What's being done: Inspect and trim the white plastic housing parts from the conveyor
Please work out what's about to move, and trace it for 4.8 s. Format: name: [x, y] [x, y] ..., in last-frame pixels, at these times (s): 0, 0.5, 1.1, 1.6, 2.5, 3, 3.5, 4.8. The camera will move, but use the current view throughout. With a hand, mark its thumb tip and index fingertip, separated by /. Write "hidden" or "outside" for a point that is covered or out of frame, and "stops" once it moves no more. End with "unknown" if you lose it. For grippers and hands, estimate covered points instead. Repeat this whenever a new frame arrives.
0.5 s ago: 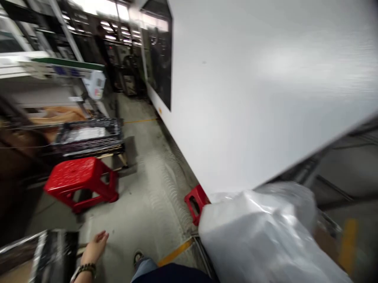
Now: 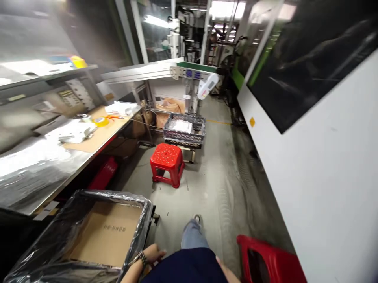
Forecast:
white plastic router housing: [77, 130] [77, 130] [77, 130] [77, 130] [74, 110] [63, 102] [65, 103] [75, 114]
left hand: [170, 245]/[168, 245] [152, 174]/[153, 182] [109, 150]/[108, 150] unknown

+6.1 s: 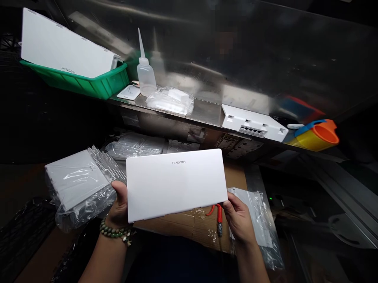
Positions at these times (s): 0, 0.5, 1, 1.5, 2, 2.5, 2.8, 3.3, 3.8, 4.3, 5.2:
white plastic router housing: [176, 185] [171, 186] [185, 193] [175, 189] [153, 187] [153, 185] [155, 185] [158, 180] [164, 179] [148, 185] [162, 209]
small white sponge block: hidden [204, 193] hidden hidden hidden [198, 192] [205, 175] [191, 182] [150, 217] [220, 187] [212, 162]
left hand: [117, 182]/[153, 177] [150, 188]/[149, 182] [162, 200]/[164, 195] [118, 179]/[145, 174] [117, 184]/[134, 172] [121, 180]/[138, 170] [131, 181]/[142, 172] [143, 173]/[154, 164] [151, 174]/[164, 163] [107, 178]/[120, 164] [122, 207]/[130, 179]
right hand: [221, 200]/[217, 191] [224, 198]/[223, 181] [224, 197]/[221, 187] [218, 207]/[213, 204] [199, 190]/[199, 187] [200, 193]/[199, 191] [205, 176]/[205, 174] [186, 182]/[188, 178] [158, 218]/[152, 215] [216, 186]/[218, 182] [213, 164]/[211, 162]

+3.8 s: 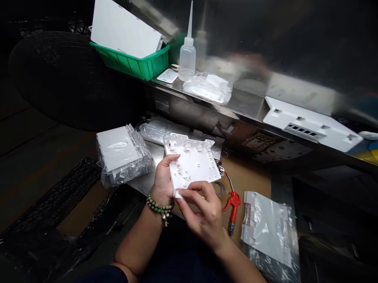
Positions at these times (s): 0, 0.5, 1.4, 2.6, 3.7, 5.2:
white plastic router housing: [192, 164] [175, 166] [189, 190] [153, 180] [240, 232] [211, 191]
small white sponge block: [179, 193] [251, 185] [249, 157] [223, 184] hidden hidden
small clear plastic bag: [210, 163] [210, 163] [210, 163] [210, 163] [201, 164] [197, 166]
left hand: [181, 155]/[193, 149] [145, 151]/[155, 141] [156, 178]/[165, 155] [138, 171]/[141, 163] [195, 173]/[194, 173] [196, 159]/[207, 158]
right hand: [184, 196]/[180, 192] [247, 184]/[249, 180] [251, 158]/[248, 155] [220, 180]/[219, 179] [268, 265]/[264, 252] [210, 203]/[216, 195]

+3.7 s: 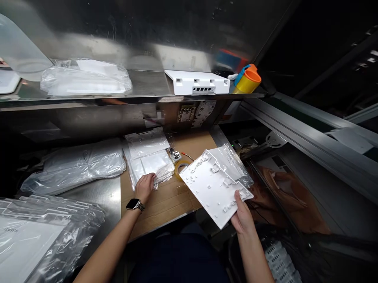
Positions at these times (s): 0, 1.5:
white plastic router housing: [214, 187] [178, 180]
left hand: [156, 177]/[156, 177] [148, 164]/[157, 155]
right hand: [236, 190]/[231, 184] [183, 190]/[184, 179]

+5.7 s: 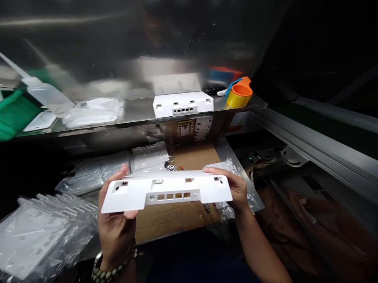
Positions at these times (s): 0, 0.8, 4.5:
white plastic router housing: [167, 190] [168, 185] [287, 172]
left hand: [139, 206]/[123, 172] [106, 193]/[126, 175] [179, 167]/[196, 173]

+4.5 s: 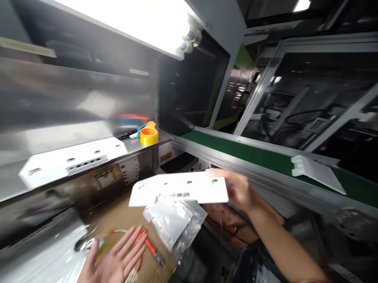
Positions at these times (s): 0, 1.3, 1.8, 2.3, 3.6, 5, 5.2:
white plastic router housing: [179, 189] hidden hidden hidden outside outside outside
small white sponge block: hidden [106, 265] [88, 245] [82, 246] outside hidden [41, 272]
right hand: [218, 183]/[211, 176] [112, 265]/[105, 268] [89, 244]/[92, 243] [74, 252]/[77, 249] outside unknown

